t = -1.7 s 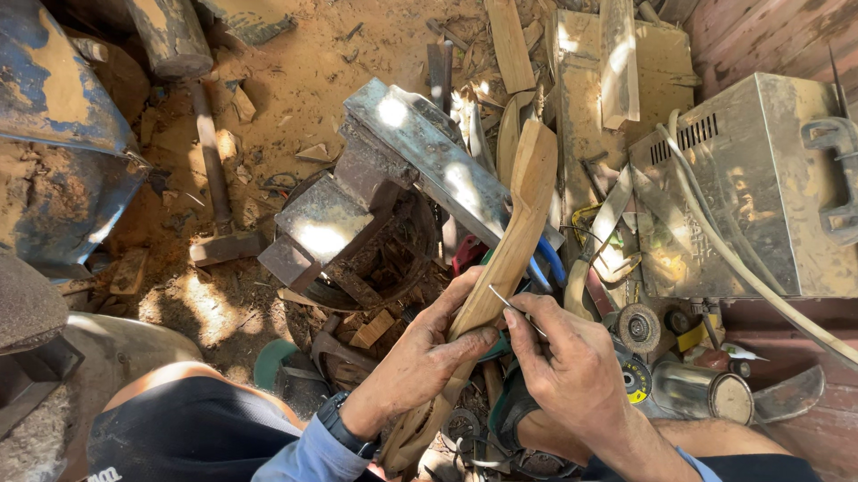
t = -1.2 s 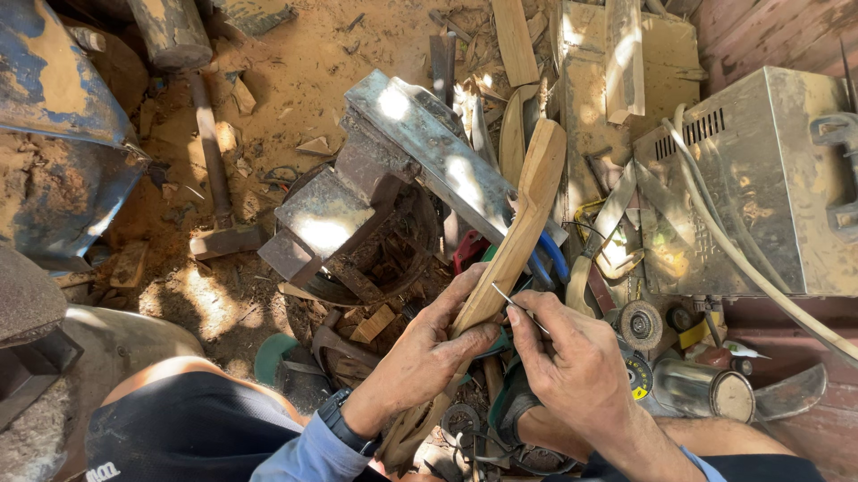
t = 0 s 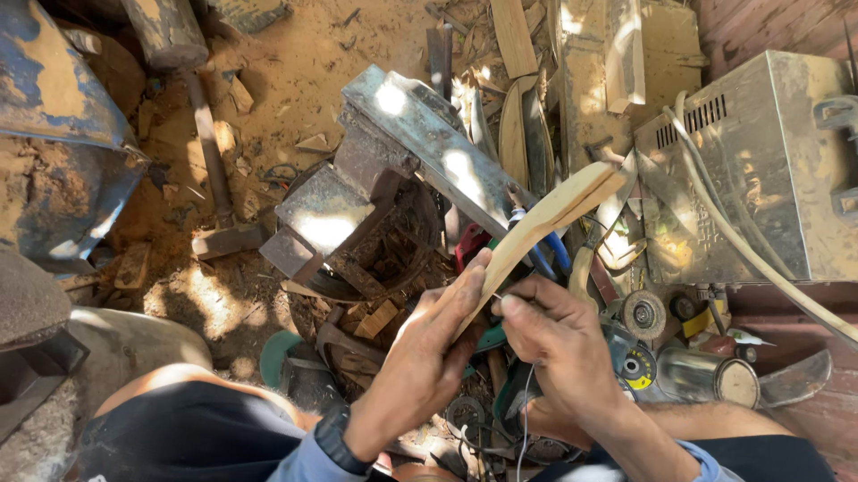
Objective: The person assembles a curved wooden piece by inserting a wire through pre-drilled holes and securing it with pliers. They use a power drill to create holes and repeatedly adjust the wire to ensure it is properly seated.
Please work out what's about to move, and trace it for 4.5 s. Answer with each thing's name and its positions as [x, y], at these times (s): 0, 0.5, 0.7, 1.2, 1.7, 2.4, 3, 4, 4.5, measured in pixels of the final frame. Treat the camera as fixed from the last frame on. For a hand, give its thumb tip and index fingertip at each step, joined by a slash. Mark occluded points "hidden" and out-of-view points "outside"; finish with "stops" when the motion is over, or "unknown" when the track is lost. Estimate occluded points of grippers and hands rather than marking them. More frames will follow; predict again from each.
curved wooden sheath: [516, 244] [506, 248] [523, 246] [521, 252] [519, 260] [525, 255] [520, 253] [402, 276] [419, 261]
thin silver wire: [528, 382] [496, 296] [537, 391] [530, 409] [505, 309] [531, 374] [546, 392] [499, 238] [507, 201]
blue-handled pliers: [543, 244] [543, 244] [543, 244] [543, 244] [543, 244] [543, 244] [543, 244] [541, 218] [495, 302]
left hand: [472, 344]/[482, 262] [472, 352]/[485, 268] [461, 351]/[490, 265] [455, 353]/[490, 276] [461, 355]/[489, 281] [459, 363]/[488, 281] [457, 358]/[486, 280] [364, 239]/[379, 238] [383, 238]/[410, 243]
right hand: [512, 307]/[496, 311] [514, 314]/[512, 304] [519, 307]/[503, 315] [509, 315]/[501, 312] [512, 325]/[515, 314] [520, 321]/[502, 330] [524, 323]/[504, 324] [527, 257]/[553, 218] [491, 339]/[518, 315]

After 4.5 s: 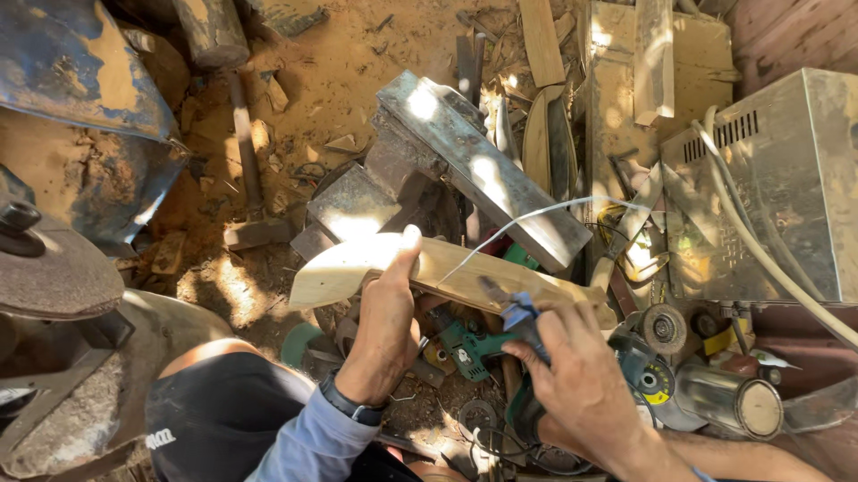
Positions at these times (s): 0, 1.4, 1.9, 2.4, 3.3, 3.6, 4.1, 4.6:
curved wooden sheath: [442, 268] [432, 243] [434, 256] [427, 277] [466, 283] [472, 310] [443, 324] [452, 319]
thin silver wire: [534, 213] [560, 242] [553, 223] [521, 231] [621, 277] [520, 306] [529, 289] [522, 295]
blue-handled pliers: [520, 315] [502, 320] [491, 320] [560, 231] stops
left hand: [409, 244]/[434, 250] [486, 296]/[474, 262] [468, 280]/[472, 277] [454, 281]/[455, 275] [483, 316]/[499, 302] [497, 337]/[515, 300] [437, 291]/[422, 243] [449, 303]/[450, 261]
right hand: [511, 350]/[540, 328] [492, 351]/[518, 322] [486, 350]/[510, 333] [536, 270]/[571, 243] [524, 309]/[507, 273] [536, 304]/[533, 292] [546, 294]/[545, 285] [537, 298]/[534, 292]

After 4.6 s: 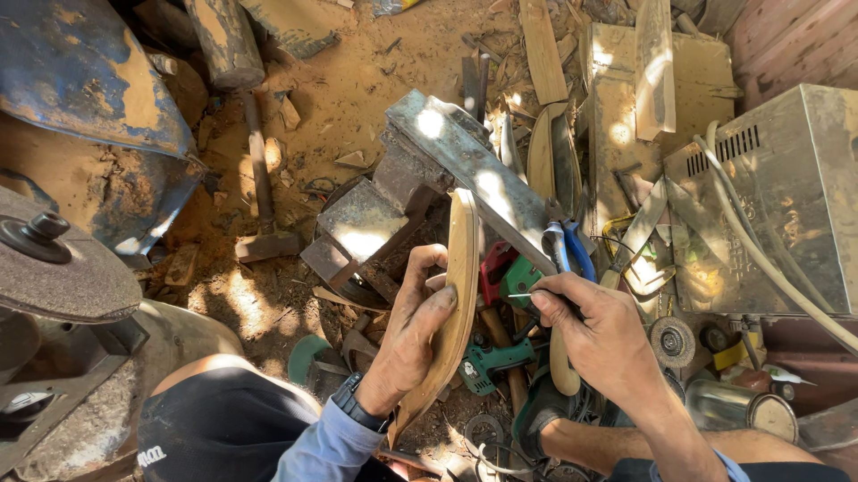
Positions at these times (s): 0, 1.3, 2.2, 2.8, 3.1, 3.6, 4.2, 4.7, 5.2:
curved wooden sheath: [456, 315] [471, 347] [502, 332] [473, 324] [474, 320] [476, 320] [476, 300] [473, 329] [484, 297]
thin silver wire: [523, 295] [572, 403] [552, 393] [607, 446] [566, 442] [563, 443] [557, 441] [496, 301] [496, 312]
left hand: [453, 298]/[454, 260] [483, 318]/[500, 310] [503, 356]/[504, 314] [483, 306]/[478, 265] [489, 317]/[488, 269] [493, 321]/[492, 272] [489, 318]/[489, 282] [485, 321]/[488, 291] [475, 330]/[487, 295]
right hand: [537, 298]/[535, 292] [528, 289]/[527, 301] [544, 294]/[530, 278] [524, 309]/[519, 303] [511, 311]/[514, 300] [509, 309]/[514, 294] [507, 307]/[513, 298] [501, 311]/[510, 303] [496, 322]/[503, 312]

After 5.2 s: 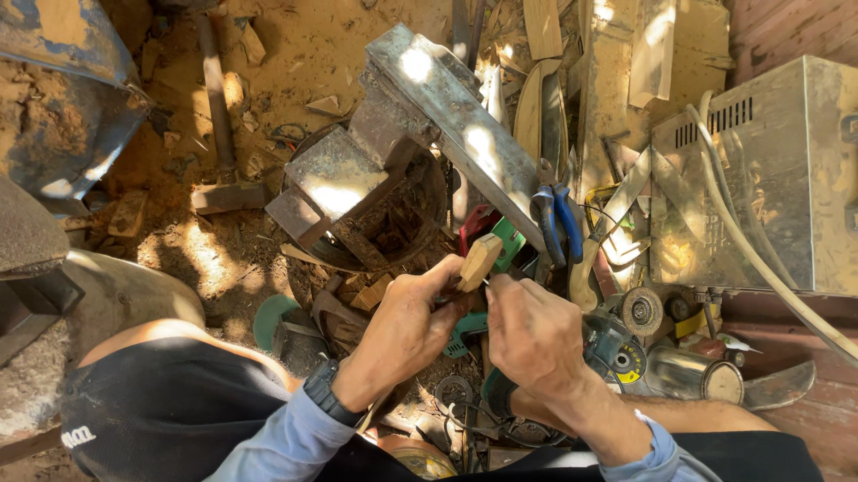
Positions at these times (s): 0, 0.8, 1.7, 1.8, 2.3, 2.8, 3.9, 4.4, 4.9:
curved wooden sheath: [476, 265] [469, 267] [468, 272] [472, 275] [472, 286] [474, 283] [488, 319] [440, 380] [365, 299]
thin silver wire: [487, 283] [482, 286] [507, 379] [590, 353] [587, 309] [580, 311] hidden [454, 284] [414, 326]
left hand: [464, 300]/[480, 264] [449, 295]/[464, 255] [453, 301]/[465, 276] [444, 305]/[463, 276] [446, 310]/[464, 278] [452, 309]/[471, 274] [447, 339]/[465, 304] [458, 328]/[453, 312] [347, 318]/[341, 263]
right hand: [486, 293]/[494, 282] [493, 302]/[484, 315] [487, 292]/[475, 309] [482, 309]/[488, 306] [487, 325]/[490, 317] [488, 318]/[492, 317] [501, 337]/[501, 324] [488, 365]/[476, 327] [533, 239]/[556, 206]

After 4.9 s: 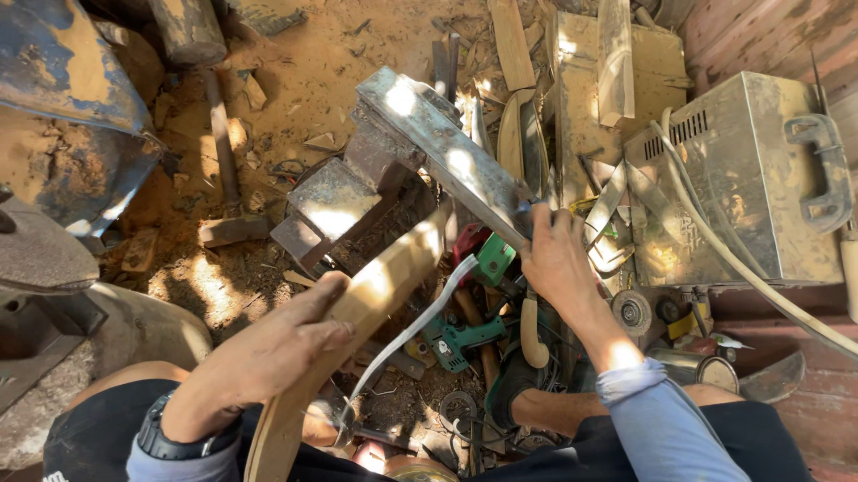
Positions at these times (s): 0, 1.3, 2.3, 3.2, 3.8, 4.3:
curved wooden sheath: [362, 308] [456, 190] [455, 190] [449, 187] [460, 178] [441, 189]
thin silver wire: [409, 331] [424, 157] [438, 156] [389, 164] [442, 161] [471, 326]
blue-handled pliers: [531, 214] [479, 293] [484, 289] [533, 223] [521, 209] [521, 209]
left hand: [345, 326]/[339, 276] [415, 222]/[437, 218] [408, 214]/[433, 207] [435, 251]/[445, 254] [436, 274]/[448, 260] [417, 269]/[410, 235]
right hand: [520, 245]/[539, 214] [490, 325]/[497, 300] [495, 311]/[505, 297] [520, 237]/[552, 236] [484, 267]/[455, 240] [445, 261]/[448, 249]

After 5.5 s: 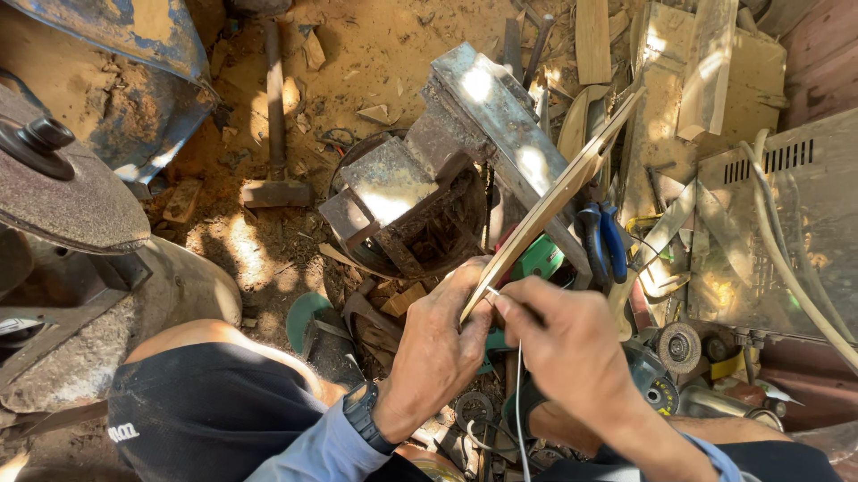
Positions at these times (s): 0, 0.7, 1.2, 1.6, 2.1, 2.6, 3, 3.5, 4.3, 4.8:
curved wooden sheath: [547, 208] [564, 201] [566, 196] [564, 201] [563, 205] [566, 206] [569, 207] [580, 240] [550, 144] [490, 166]
thin silver wire: [519, 388] [610, 287] [507, 301] [507, 303] [535, 391] [517, 403] [533, 401] [547, 395] [573, 385] hidden
left hand: [486, 299]/[494, 268] [491, 308]/[500, 283] [491, 314]/[496, 303] [491, 316]/[492, 306] [489, 316]/[494, 302] [490, 321]/[493, 306] [490, 323]/[497, 290] [522, 365]/[515, 339] [484, 284]/[480, 250] [419, 254]/[431, 240]
right hand: [507, 304]/[503, 290] [547, 322]/[533, 306] [527, 317]/[524, 308] [538, 326]/[523, 310] [519, 317]/[510, 313] [513, 318]/[508, 309] [517, 320]/[511, 321] [536, 355]/[514, 352] [521, 290]/[506, 306] [543, 178]/[554, 176]

